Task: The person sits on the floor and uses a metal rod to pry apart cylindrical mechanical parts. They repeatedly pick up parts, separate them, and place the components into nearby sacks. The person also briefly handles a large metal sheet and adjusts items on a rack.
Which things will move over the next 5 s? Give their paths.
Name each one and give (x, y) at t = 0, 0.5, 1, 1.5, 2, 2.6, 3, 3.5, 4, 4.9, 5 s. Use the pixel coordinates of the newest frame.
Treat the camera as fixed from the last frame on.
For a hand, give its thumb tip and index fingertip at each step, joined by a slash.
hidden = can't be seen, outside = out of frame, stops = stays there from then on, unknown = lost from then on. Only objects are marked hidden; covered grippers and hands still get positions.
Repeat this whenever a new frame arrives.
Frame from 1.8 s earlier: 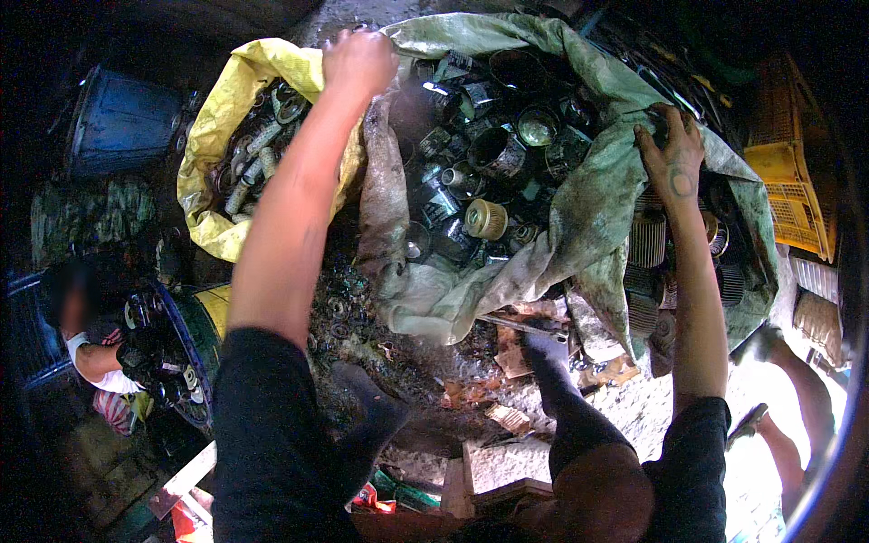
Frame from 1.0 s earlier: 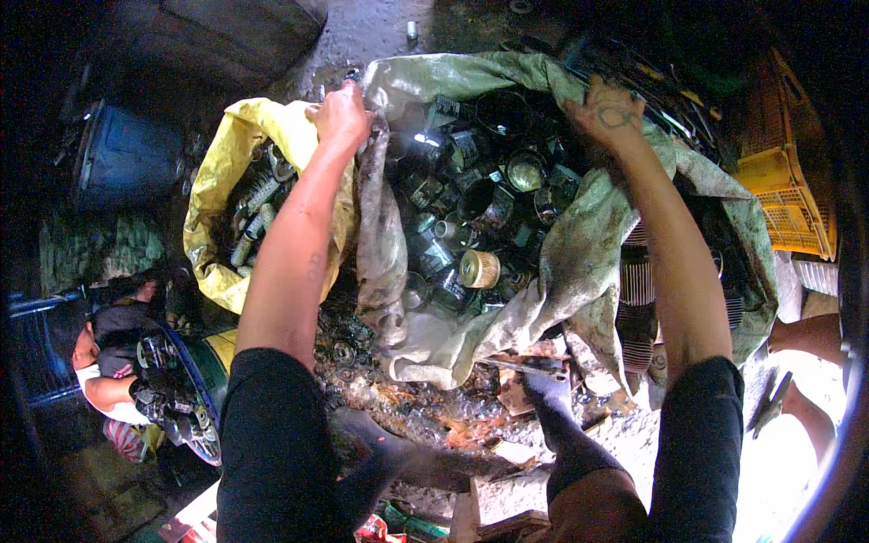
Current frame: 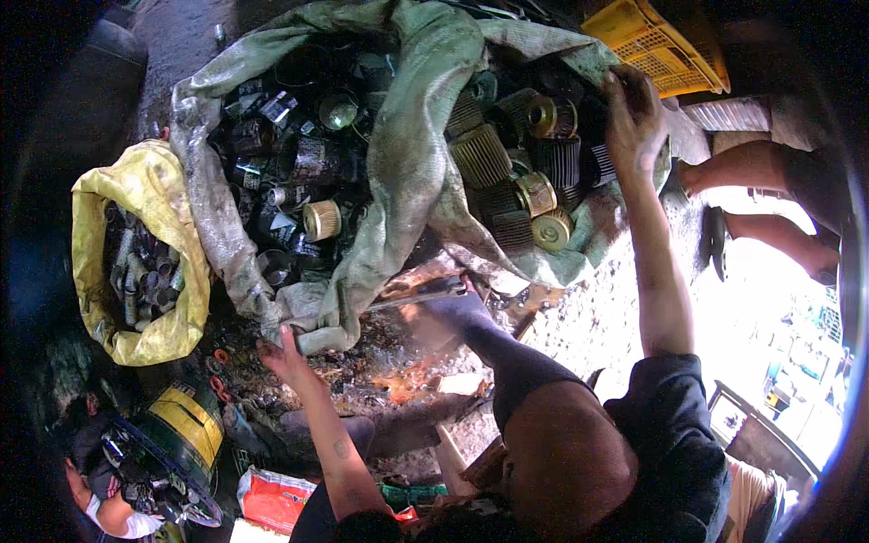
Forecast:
left hand: (282, 327)/(271, 329) (232, 338)/(250, 309) outside unknown
right hand: (607, 79)/(616, 72) (646, 230)/(654, 215) (735, 267)/(736, 240) unknown

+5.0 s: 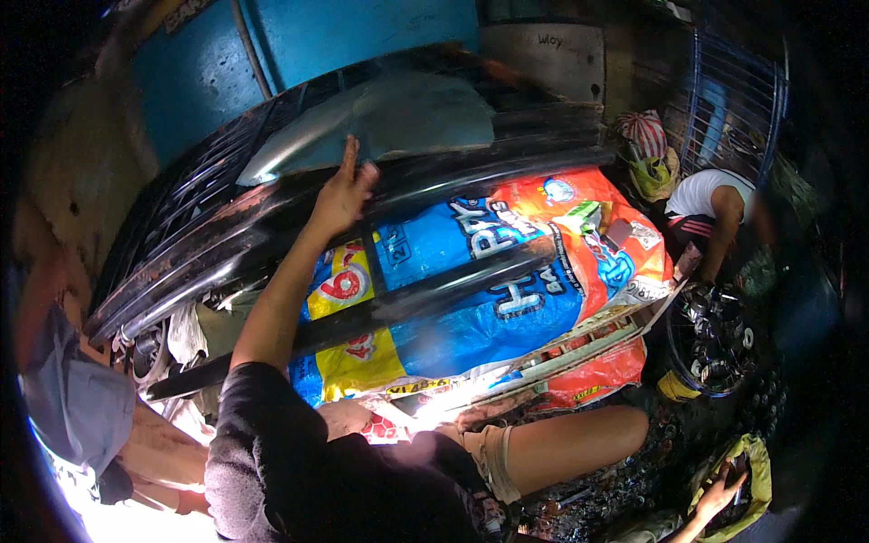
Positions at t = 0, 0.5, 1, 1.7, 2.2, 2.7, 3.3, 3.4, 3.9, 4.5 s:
left hand: (365, 160)/(350, 140) (391, 177)/(359, 120) (385, 195)/(371, 141) (365, 96)/(369, 95) (408, 115)/(405, 88) (427, 127)/(399, 100) (438, 198)/(404, 136) (439, 203)/(405, 140) (406, 143)/(400, 106) (381, 146)/(389, 130)
right hand: (727, 463)/(745, 468) (727, 466)/(745, 462) (728, 472)/(739, 457) (721, 473)/(733, 459) (714, 474)/(724, 455) (724, 481)/(732, 461) (726, 463)/(743, 464) (721, 468)/(743, 465) (721, 469)/(736, 467) (758, 491)/(745, 430)

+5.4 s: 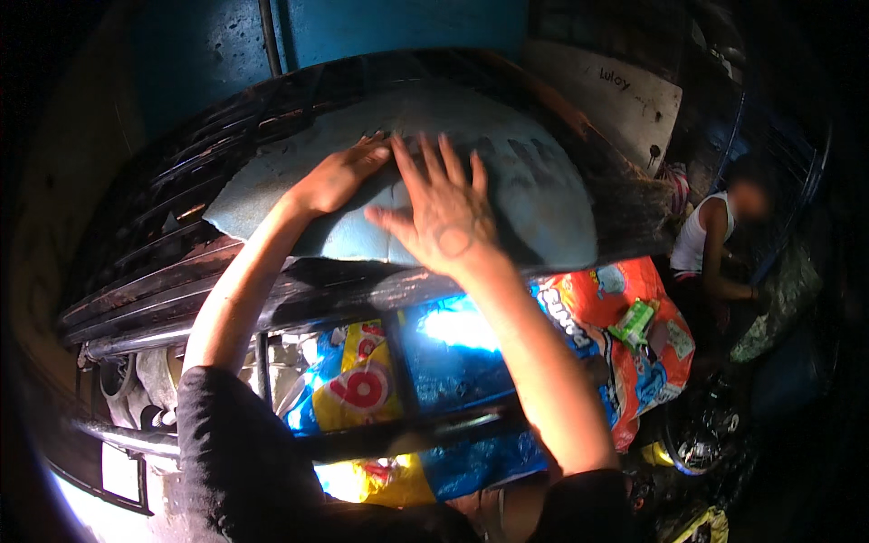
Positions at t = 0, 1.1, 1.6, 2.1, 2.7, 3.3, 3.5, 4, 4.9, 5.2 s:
cylindrical oil filter: hidden hidden hidden hidden hidden (689, 426) (691, 428) (652, 504) (572, 517) (579, 519)
right hand: (366, 215)/(401, 132) (427, 239)/(504, 172) (632, 389)/(641, 392) outside outside outside outside outside outside outside

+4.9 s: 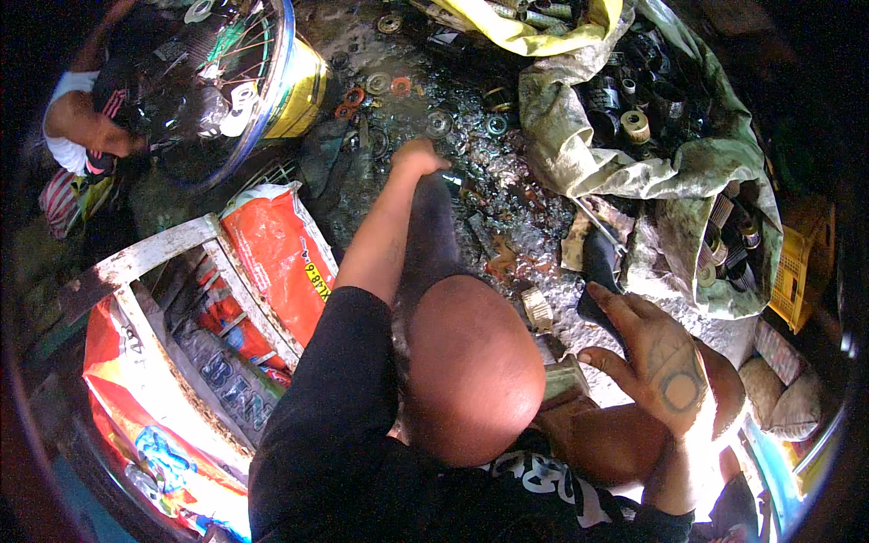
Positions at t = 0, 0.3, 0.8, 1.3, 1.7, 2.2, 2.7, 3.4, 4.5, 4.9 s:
long metal rod tool: (597, 225) (597, 225) (597, 225) (597, 225) (597, 225) (573, 198) (580, 199) (527, 232) (497, 205) (535, 199)
cylindrical oil filter: (445, 176) (445, 174) (432, 169) (427, 168) (427, 168) (427, 168) (427, 168) (434, 163) stops
dark metal pliers: (364, 147) (364, 147) (364, 147) (364, 147) (364, 147) (368, 147) (402, 163) (425, 151) (421, 164) (420, 161)
left hand: (445, 167)/(427, 156) (454, 171)/(432, 163) (451, 164)/(428, 159) (427, 139)/(422, 140) (373, 182)/(364, 181) (378, 169)/(367, 164) (410, 186)/(403, 178) (452, 162)/(435, 155) (406, 176)/(405, 169) (406, 173)/(403, 171)
right hand: (586, 358)/(603, 286) (577, 374)/(600, 290) (575, 367)/(599, 283) (598, 326)/(607, 279) (611, 274)/(615, 272) (609, 233)/(619, 223) (604, 233)/(618, 237) (545, 287)/(555, 298) (502, 270)/(504, 281) (478, 243)/(479, 253)

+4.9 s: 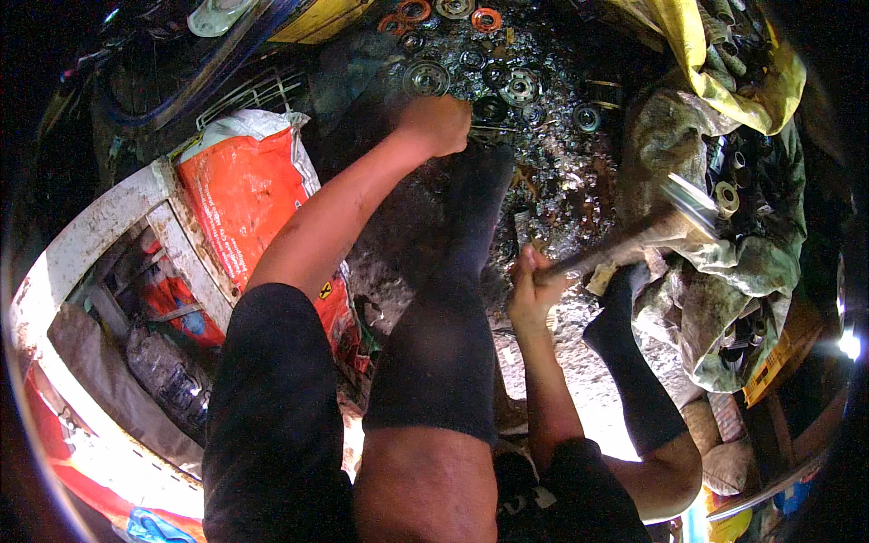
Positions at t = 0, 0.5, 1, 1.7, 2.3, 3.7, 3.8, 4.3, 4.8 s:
long metal rod tool: (618, 244) (587, 199) (578, 214) (570, 213) (550, 184) (572, 198) (574, 194) (580, 176) (601, 207)
dark metal pliers: (486, 129) (493, 129) (515, 117) (482, 132) (486, 129) (484, 131) (484, 132) (482, 131) (519, 113)
left hand: (455, 133)/(449, 127) (458, 130)/(452, 126) (502, 138)/(493, 112) (452, 139)/(455, 125) (453, 136)/(448, 128) (454, 142)/(458, 126) (453, 142)/(453, 127) (451, 133)/(446, 122) (495, 129)/(484, 106)
right hand: (522, 250)/(515, 257) (522, 249)/(522, 257) (547, 280)/(548, 296) (531, 277)/(526, 277) (522, 250)/(525, 258) (530, 270)/(525, 273) (530, 262)/(525, 271) (524, 242)/(519, 256) (553, 271)/(555, 285)

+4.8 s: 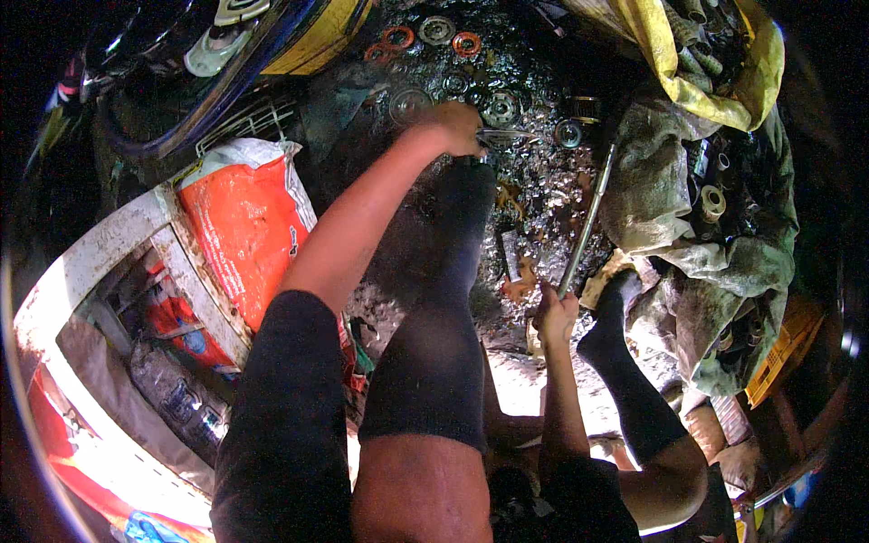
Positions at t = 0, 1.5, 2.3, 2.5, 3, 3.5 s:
long metal rod tool: (588, 221) (592, 240) (559, 220) (557, 213) (527, 199) (538, 197)
dark metal pliers: (500, 134) (465, 153) (469, 136) (463, 156) (467, 149) (463, 116)
left hand: (480, 151)/(468, 129) (432, 164)/(431, 155) (451, 148)/(456, 127) (434, 166)/(449, 146) (433, 163)/(435, 154) (439, 136)/(431, 128)
right hand: (545, 287)/(547, 301) (517, 273)/(516, 273) (528, 290)/(526, 296) (520, 283)/(516, 288) (517, 263)/(518, 276) (523, 277)/(524, 285)

